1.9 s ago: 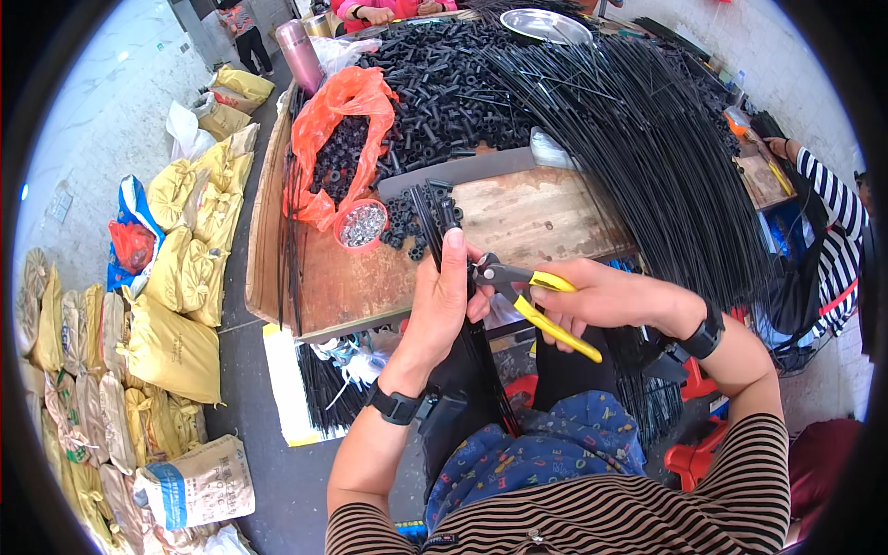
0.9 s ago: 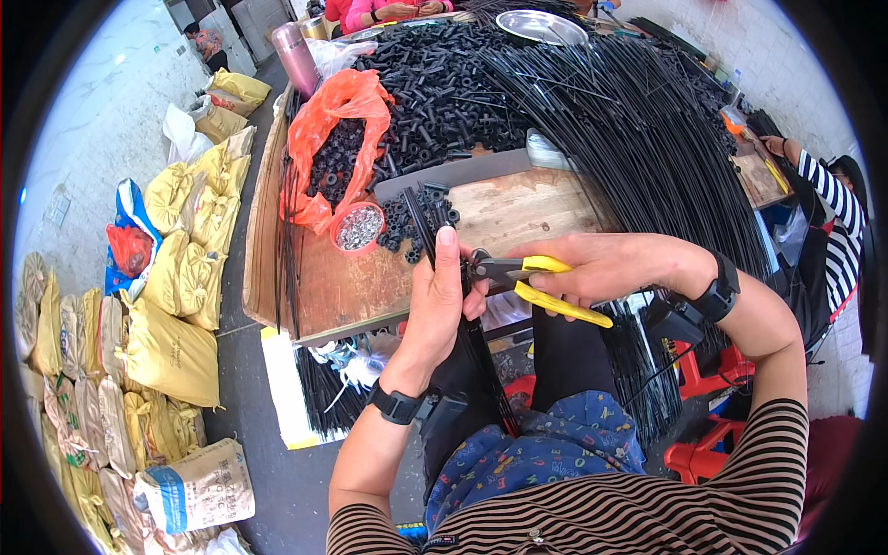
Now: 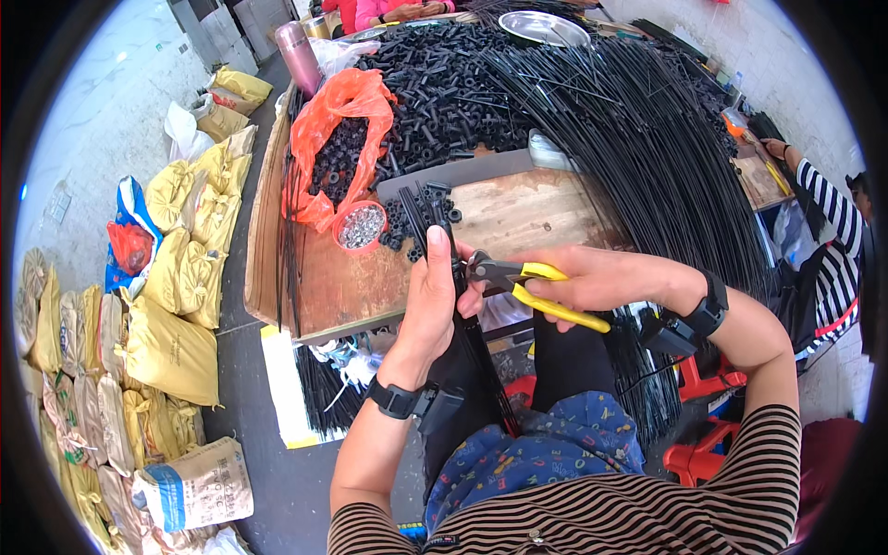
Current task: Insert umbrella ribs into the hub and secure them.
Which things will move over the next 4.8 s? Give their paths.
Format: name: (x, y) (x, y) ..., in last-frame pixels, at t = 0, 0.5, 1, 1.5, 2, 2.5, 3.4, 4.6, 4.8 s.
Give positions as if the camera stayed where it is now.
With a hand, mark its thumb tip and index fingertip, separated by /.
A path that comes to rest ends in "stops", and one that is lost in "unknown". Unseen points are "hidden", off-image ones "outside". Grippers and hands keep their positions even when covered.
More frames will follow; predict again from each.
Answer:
yellow-handled pliers: (527, 283) (532, 271) (544, 206) stops
bundle of black umbrella ribs: (463, 308) (470, 309) (450, 314) (342, 400) (386, 420) (612, 340) (485, 271) (494, 268) (499, 269)
left hand: (431, 229)/(475, 262) (443, 228)/(481, 257) (491, 326)/(489, 329) (188, 366)/(207, 371) (203, 360)/(219, 381) (540, 365)/(574, 402) (435, 170)/(467, 164) (455, 151)/(468, 160) (463, 153)/(480, 160)
right hand: (528, 289)/(504, 269) (530, 279)/(533, 273) (547, 225)/(556, 202) (498, 456)/(484, 405) (513, 493)/(475, 409) (660, 254)/(646, 282) (475, 282)/(494, 275) (497, 178)/(477, 165) (505, 160)/(480, 147)

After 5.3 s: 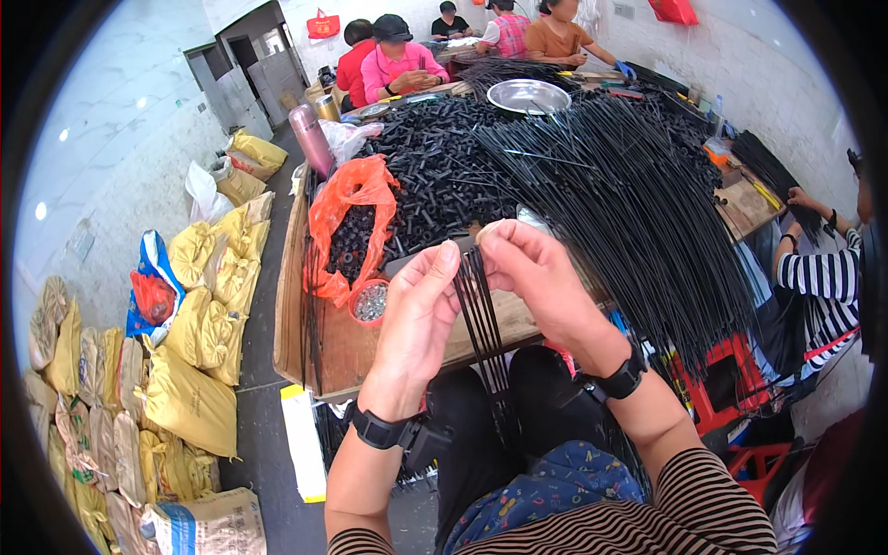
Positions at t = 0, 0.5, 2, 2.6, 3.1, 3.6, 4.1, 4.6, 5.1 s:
bundle of black umbrella ribs: (487, 343) (489, 352) (492, 351) (486, 352) (487, 358) (491, 332) (494, 330) (528, 334) (605, 286)
left hand: (450, 248)/(464, 248) (441, 253)/(458, 255) (444, 249)/(459, 257) (460, 240)/(470, 246) (470, 235)/(468, 224) (298, 264)/(333, 256) (232, 246)/(259, 209) (554, 205)/(583, 147) (443, 536)/(458, 428)
right hand: (485, 241)/(476, 240) (479, 257)/(466, 271) (465, 288)/(469, 268) (481, 248)/(484, 252) (487, 227)/(493, 240) (493, 211)/(501, 235) (500, 248)/(497, 257) (521, 249)/(511, 259) (619, 247)/(607, 257)

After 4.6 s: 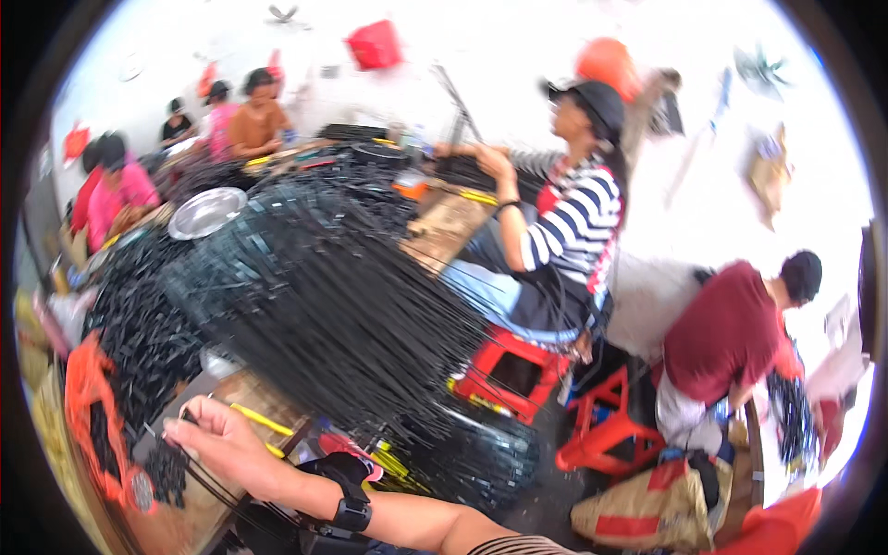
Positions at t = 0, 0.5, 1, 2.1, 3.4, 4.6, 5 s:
bundle of black umbrella ribs: (222, 493) (260, 418) (252, 425) (250, 437) (233, 453) (198, 501) (195, 505)
black plastic umbrella hub: hidden hidden hidden hidden hidden (132, 456) (134, 430)
right hand: (172, 423)/(174, 432) (255, 375)/(252, 387) (247, 368)/(249, 380) (252, 395)/(255, 400) (214, 367)/(214, 383) (148, 414)/(154, 432) (147, 440)/(145, 445)

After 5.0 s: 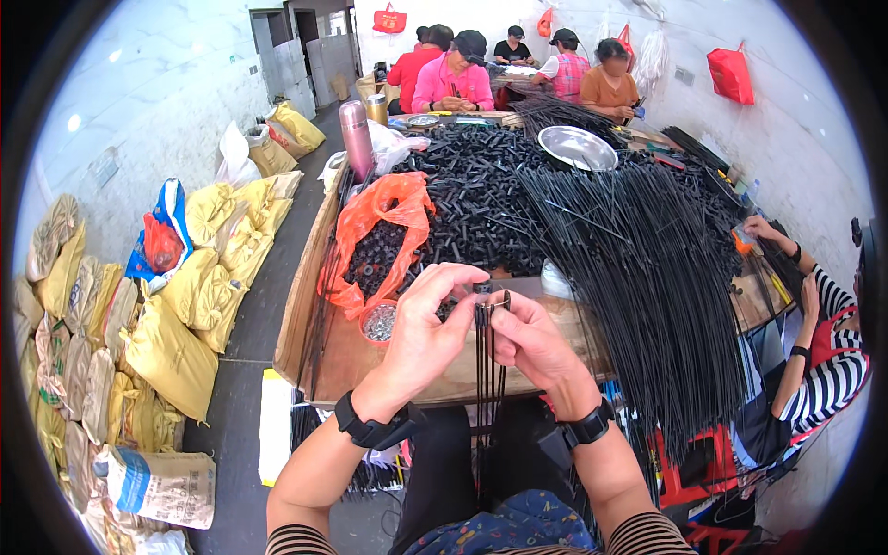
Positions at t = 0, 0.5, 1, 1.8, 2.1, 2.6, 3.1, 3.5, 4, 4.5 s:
black plastic umbrella hub: (481, 289) (488, 293) (486, 300) (484, 300) (485, 296) (480, 301) (481, 302) (481, 309) (470, 296) (469, 297)
right hand: (494, 306)/(480, 307) (483, 325)/(488, 329) (482, 328)/(478, 327) (477, 327)/(482, 330) (475, 329)/(490, 337) (480, 328)/(479, 335) (485, 329)/(482, 335) (485, 333)/(479, 338) (483, 331)/(473, 325) (480, 331)/(482, 337)

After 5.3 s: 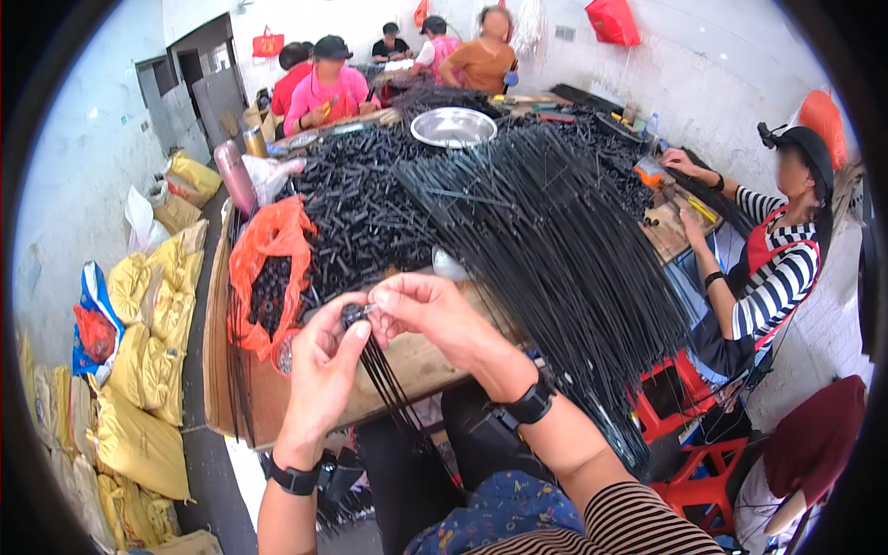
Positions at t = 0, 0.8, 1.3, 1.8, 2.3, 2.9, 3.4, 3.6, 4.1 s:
bundle of black umbrella ribs: (393, 391) (397, 402) (400, 407) (400, 415) (390, 412) (388, 410) (386, 416) (385, 414) (397, 402)
left hand: (369, 323)/(371, 299) (365, 323)/(368, 294) (378, 330)/(377, 297) (377, 325)/(372, 286) (364, 322)/(365, 292) (348, 322)/(356, 287) (354, 323)/(344, 294) (352, 320)/(343, 293) (365, 314)/(362, 299)
right hand: (377, 294)/(364, 302) (382, 317)/(371, 311) (381, 313)/(378, 304) (383, 308)/(386, 307) (385, 345)/(386, 335) (376, 363)/(380, 355) (370, 361)/(372, 350) (370, 363)/(371, 353) (379, 374)/(376, 373)

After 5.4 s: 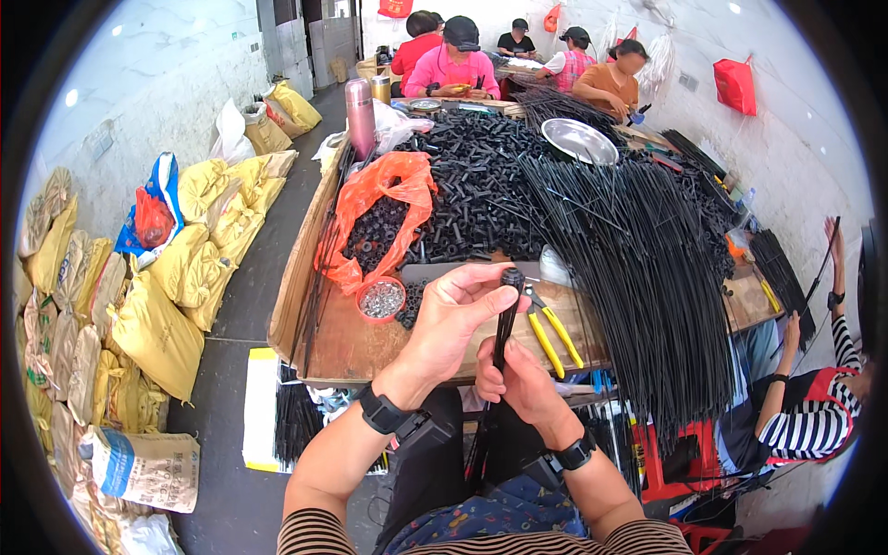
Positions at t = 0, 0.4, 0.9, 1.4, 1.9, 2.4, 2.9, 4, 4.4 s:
yellow-handled pliers: (547, 323) (547, 323) (547, 323) (547, 323) (547, 323) (547, 323) (547, 323) (545, 325) (566, 305)
bundle of black umbrella ribs: (494, 372) (482, 375) (479, 372) (488, 376) (496, 384) (494, 388) (473, 366) (492, 383) (481, 375)
black plastic umbrella hub: (512, 279) (483, 275) (484, 277) (488, 284) (493, 284) (493, 285) (457, 278) (487, 280) (484, 272)
left hand: (506, 293)/(513, 265) (483, 278)/(502, 265) (483, 283)/(505, 268) (486, 282)/(509, 271) (499, 284)/(515, 276) (506, 286)/(519, 282) (462, 272)/(476, 277) (492, 279)/(510, 276) (484, 272)/(500, 270)
right hand: (508, 340)/(480, 354) (491, 342)/(475, 355) (511, 296)/(511, 278) (507, 286)/(514, 306) (516, 287)/(527, 313) (521, 284)/(526, 316) (636, 262)/(619, 268) (547, 357)/(553, 324) (584, 343)/(571, 315)

